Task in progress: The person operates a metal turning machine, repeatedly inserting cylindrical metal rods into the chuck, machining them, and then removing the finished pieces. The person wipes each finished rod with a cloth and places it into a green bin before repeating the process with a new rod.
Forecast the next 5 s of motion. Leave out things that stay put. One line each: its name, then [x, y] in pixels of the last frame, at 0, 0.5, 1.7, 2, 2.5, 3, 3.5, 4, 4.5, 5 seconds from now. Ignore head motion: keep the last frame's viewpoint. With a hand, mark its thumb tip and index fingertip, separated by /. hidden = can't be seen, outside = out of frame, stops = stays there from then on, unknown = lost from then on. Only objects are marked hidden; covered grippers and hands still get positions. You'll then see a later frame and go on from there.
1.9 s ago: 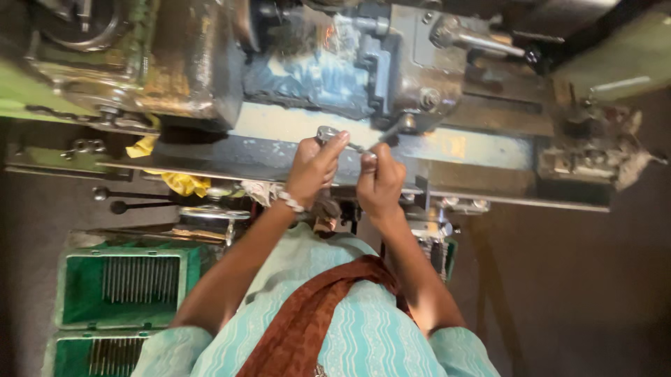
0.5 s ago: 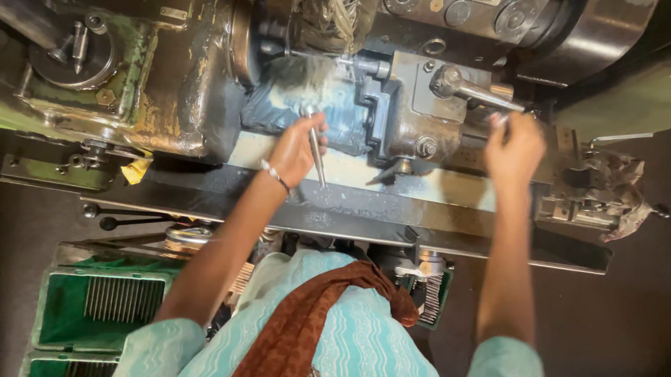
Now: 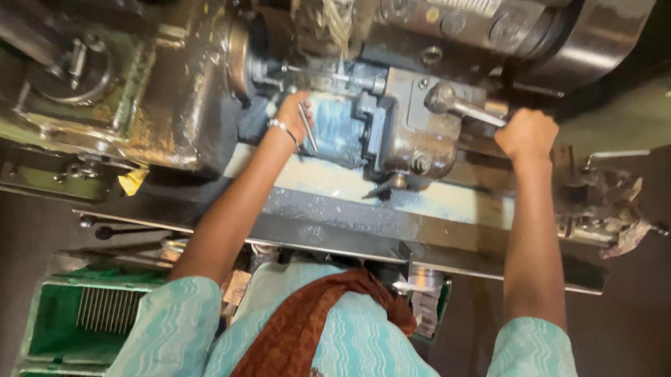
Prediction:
steel rod: [307, 126] [307, 123] [325, 105] [332, 77] [326, 93] [316, 81] [319, 75] [309, 65] stops
steel rod: [318, 73] [318, 73] [318, 73] hidden hidden hidden hidden [303, 100] [289, 102] [109, 278]
metal ring clamp with screw: [292, 91] hidden hidden hidden hidden hidden hidden [278, 65] hidden hidden
metal ring clamp with screw: [284, 67] [284, 67] [284, 67] hidden hidden hidden hidden [266, 93] [263, 60] [72, 231]
left hand: [307, 91]/[305, 100] [307, 91]/[299, 99] [313, 82]/[314, 83] [308, 53]/[309, 55] [302, 80]/[304, 78] [292, 75]/[290, 69] [295, 71]/[298, 68] [284, 73]/[287, 69] [286, 60]/[284, 63] [90, 222]/[116, 219]
right hand: [508, 129]/[518, 126] [505, 126]/[512, 120] [505, 125]/[513, 122] [492, 138]/[504, 137] [503, 130]/[512, 129] [504, 127]/[514, 126] [489, 146]/[502, 148] [514, 164]/[529, 162] [390, 271]/[391, 268] [398, 288]/[395, 284]

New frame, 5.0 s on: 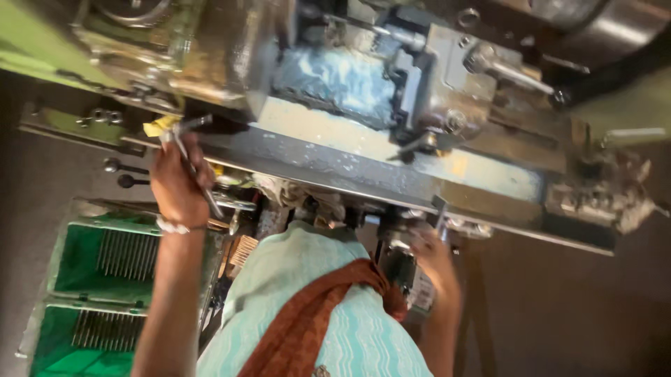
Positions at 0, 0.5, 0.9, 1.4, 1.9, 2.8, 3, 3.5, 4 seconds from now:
steel rod: [199, 178] [223, 223] [235, 247] [236, 249] [226, 268] [195, 281] [193, 284] [186, 280] [196, 275]
metal ring clamp with screw: [176, 129] [194, 189] [211, 216] [222, 235] [208, 231] [172, 251] [168, 255] [161, 253] [169, 246]
metal snap gauge: [440, 214] [423, 213] [254, 252] [251, 270] [220, 260] [189, 277] [189, 279] [183, 274] [199, 267]
metal feed handwheel: [409, 237] [409, 237] [409, 237] [409, 237] [409, 237] [413, 237] [414, 240] [406, 243] [398, 245]
left hand: [173, 136]/[194, 137] [198, 186]/[216, 189] [213, 217]/[234, 203] [232, 236]/[248, 232] [205, 232]/[217, 235] [174, 257]/[184, 259] [168, 257]/[179, 260] [165, 253]/[174, 258] [172, 245]/[183, 249]
right hand: [417, 253]/[414, 250] [429, 208]/[432, 212] [280, 254]/[258, 246] [251, 256]/[260, 259] [354, 251]/[349, 229] [424, 238]/[429, 240] [424, 237]/[430, 238] [424, 240]/[431, 239] [408, 238]/[414, 219]

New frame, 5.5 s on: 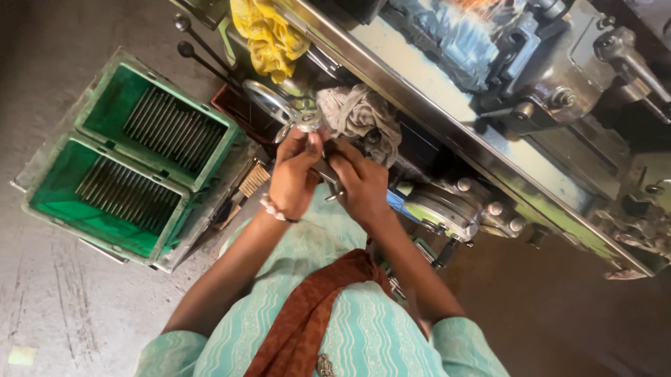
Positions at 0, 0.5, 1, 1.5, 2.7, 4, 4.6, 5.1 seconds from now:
steel rod: [313, 147] [338, 154] [294, 154] [268, 144] [306, 150] [234, 128] [271, 148] [281, 156]
metal ring clamp with screw: [307, 123] [340, 148] [297, 141] [257, 89] [318, 109] [236, 125] [283, 134] hidden
metal snap gauge: [328, 175] [333, 187] [352, 185] [308, 180] [325, 198] [540, 180] [548, 190] [548, 190]
left hand: [325, 143]/[328, 128] [332, 166]/[334, 161] [277, 147]/[301, 157] [243, 99]/[275, 110] [263, 121]/[338, 126] [242, 135]/[244, 131] [294, 133]/[284, 150] [304, 140]/[286, 154]
right hand: [338, 173]/[335, 158] [343, 188]/[338, 174] [362, 179]/[364, 171] [320, 179]/[318, 172] [328, 189]/[329, 185] [539, 171]/[537, 174] [360, 170]/[349, 164] [324, 148]/[317, 163]

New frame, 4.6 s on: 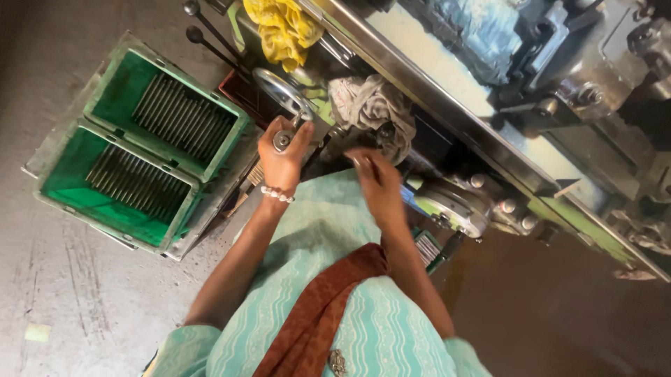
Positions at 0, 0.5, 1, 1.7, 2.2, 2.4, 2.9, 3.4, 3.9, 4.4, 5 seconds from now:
steel rod: [282, 140] [293, 149] [301, 152] [288, 136] [299, 70] [303, 43] [303, 43] [303, 43] [303, 43] hidden hidden
steel rod: hidden hidden hidden hidden hidden hidden hidden hidden [203, 169] [347, 186] [445, 183]
metal ring clamp with screw: [294, 126] hidden hidden [397, 145] [425, 232] [419, 222] [376, 195] [347, 213] [315, 173] [387, 151] [443, 181]
left hand: [306, 125]/[294, 142] [315, 133]/[296, 147] [312, 144]/[304, 153] [284, 106]/[284, 108] [352, 74]/[345, 70] [333, 77]/[325, 70] [167, 183]/[165, 167] [187, 181]/[191, 174] [189, 138]/[205, 138] [378, 153]/[379, 158] [451, 196]/[448, 175]
right hand: [369, 166]/[358, 159] [334, 142]/[327, 157] [324, 138]/[319, 160] [409, 145]/[409, 145] [423, 227]/[424, 227] [414, 217]/[416, 218] [373, 195]/[376, 193] [354, 211]/[358, 210] [323, 177]/[327, 175] [408, 165]/[410, 162] [472, 194]/[453, 195]

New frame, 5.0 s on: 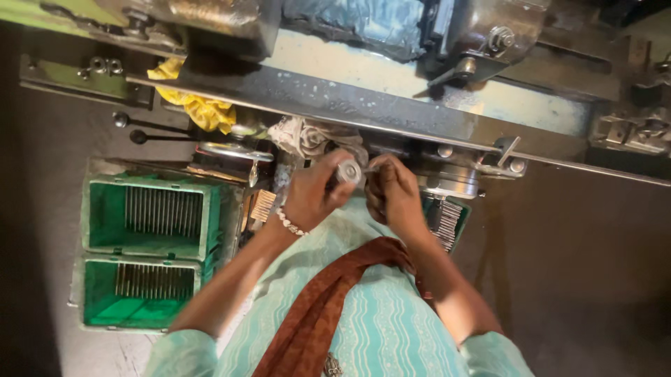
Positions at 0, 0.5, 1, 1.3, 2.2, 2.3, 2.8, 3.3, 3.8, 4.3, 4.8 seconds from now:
steel rod: [348, 174] [415, 109] [454, 20] outside outside outside outside outside outside outside outside
metal ring clamp with screw: [350, 171] [366, 92] [398, 60] [408, 30] outside outside hidden hidden hidden outside hidden
metal snap gauge: [505, 153] [505, 153] [505, 153] [505, 153] [505, 153] [505, 153] [505, 153] [505, 153] [505, 153] [505, 153] [495, 123]
small hex key: hidden [448, 110] [438, 79] [451, 62] outside outside [634, 14] [633, 29] hidden hidden hidden
left hand: [357, 184]/[350, 164] [354, 90]/[376, 100] [408, 53]/[405, 82] [443, 53]/[411, 58] outside outside outside outside outside outside outside
right hand: [386, 168]/[372, 176] [445, 110]/[442, 114] [435, 88]/[452, 82] [443, 58]/[455, 50] outside outside [568, 18]/[584, 15] [583, 5]/[595, 4] [559, 19]/[575, 18] [603, 38]/[616, 31] [495, 108]/[498, 112]

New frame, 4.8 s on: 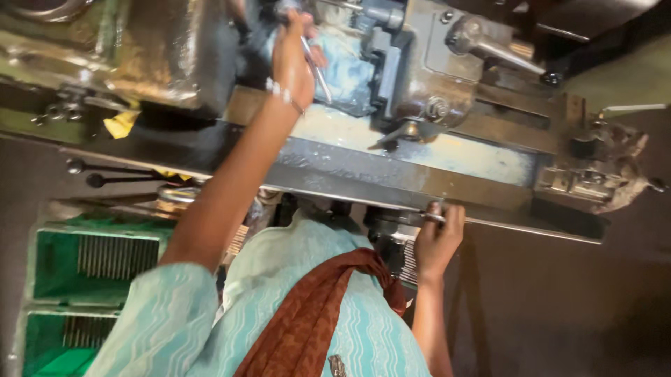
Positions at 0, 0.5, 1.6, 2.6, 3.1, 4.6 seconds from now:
steel rod: [312, 65] [251, 226] [113, 330] [149, 252] [152, 272] [138, 326]
metal ring clamp with screw: [288, 10] [249, 183] [88, 279] [152, 247] [180, 277] [96, 326]
metal snap gauge: [434, 215] [308, 228] [349, 242] [374, 233] [493, 175] hidden
left hand: [290, 16]/[307, 24] [250, 173]/[291, 182] [155, 265]/[171, 262] [189, 243]/[186, 225] [174, 249]/[172, 253] [177, 282]/[167, 298]
right hand: [431, 204]/[435, 207] [307, 244]/[292, 238] [323, 264]/[311, 265] [362, 243]/[362, 232] [477, 201]/[501, 198] [201, 265]/[200, 277]

